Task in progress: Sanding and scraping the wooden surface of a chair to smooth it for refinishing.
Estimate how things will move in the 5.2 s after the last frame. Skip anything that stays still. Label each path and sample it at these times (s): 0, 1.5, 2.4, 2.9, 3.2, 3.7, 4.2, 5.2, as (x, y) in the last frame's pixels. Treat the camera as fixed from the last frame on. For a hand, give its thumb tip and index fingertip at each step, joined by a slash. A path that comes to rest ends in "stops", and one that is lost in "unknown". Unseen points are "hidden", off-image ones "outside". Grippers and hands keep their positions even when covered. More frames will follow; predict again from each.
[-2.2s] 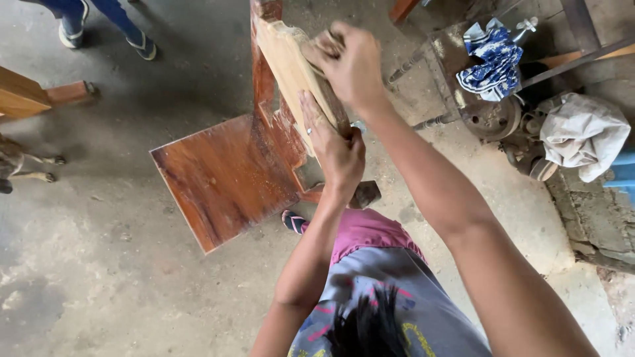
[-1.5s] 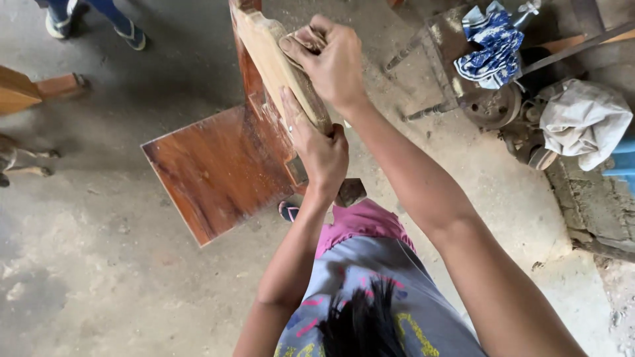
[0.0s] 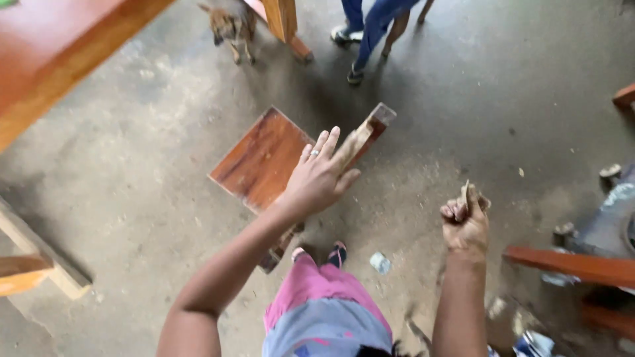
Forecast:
folded piece of sandpaper: (468, 200) hidden (253, 135) (347, 121) (357, 114) (365, 114) (371, 118) (367, 120)
left hand: (357, 174)/(357, 137) (151, 83)/(152, 92) (303, 43)/(303, 52) (450, 60)/(427, 74) (417, 150)/(389, 187) (330, 182)/(333, 171) (338, 179)/(338, 169) (344, 185)/(340, 172)
right hand: (471, 185)/(470, 193) (322, 195)/(333, 187) (265, 139)/(256, 138) (360, 127)/(355, 125) (370, 118)/(364, 124) (372, 125)/(369, 114) (376, 122)/(370, 117) (380, 129)/(369, 126)

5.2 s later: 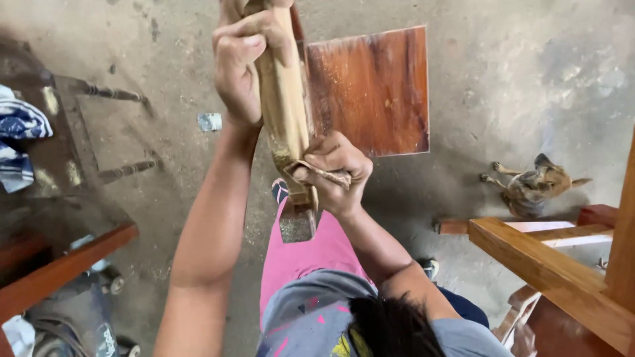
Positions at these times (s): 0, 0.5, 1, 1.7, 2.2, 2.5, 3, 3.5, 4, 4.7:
folded piece of sandpaper: (321, 173) (318, 182) (320, 184) (319, 177) (321, 162) (324, 169) (329, 158) (328, 155) (328, 172) (309, 190)
left hand: (255, 38)/(283, 64) (260, 51)/(287, 72) (246, 41)/(279, 69) (247, 41)/(277, 70) (236, 34)/(277, 64) (236, 36)/(272, 58) (253, 39)/(263, 26) (258, 46)/(284, 68) (263, 34)/(279, 35) (279, 39)/(293, 57)
right hand: (296, 176)/(313, 169) (295, 184)/(309, 175) (301, 183)/(314, 178) (295, 179)/(311, 177) (297, 156)/(308, 158) (293, 170)/(314, 176) (305, 146)/(319, 164) (300, 145)/(316, 162) (312, 151)/(325, 166) (289, 172)/(305, 182)

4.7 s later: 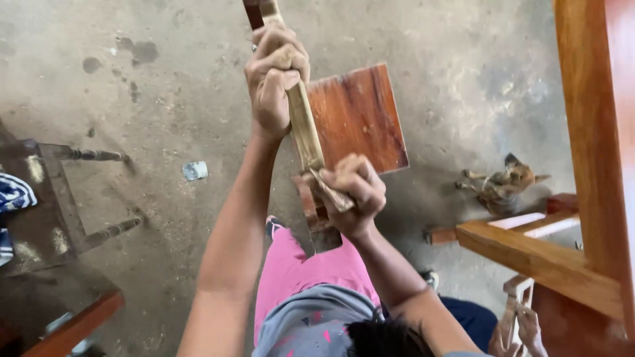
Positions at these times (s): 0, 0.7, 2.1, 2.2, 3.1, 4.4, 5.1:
folded piece of sandpaper: (331, 191) (337, 190) (344, 165) (347, 135) (344, 196) (320, 129) (332, 168)
left hand: (293, 71)/(304, 84) (289, 64)/(303, 79) (296, 44)/(290, 67) (301, 43)/(293, 61) (292, 46)/(292, 67) (290, 56)/(294, 78) (289, 43)/(295, 65)
right hand: (312, 179)/(327, 185) (315, 176)/(335, 198) (323, 147)/(338, 176) (331, 130)/(342, 145) (324, 188)/(345, 203) (295, 127)/(317, 138) (310, 158)/(347, 184)

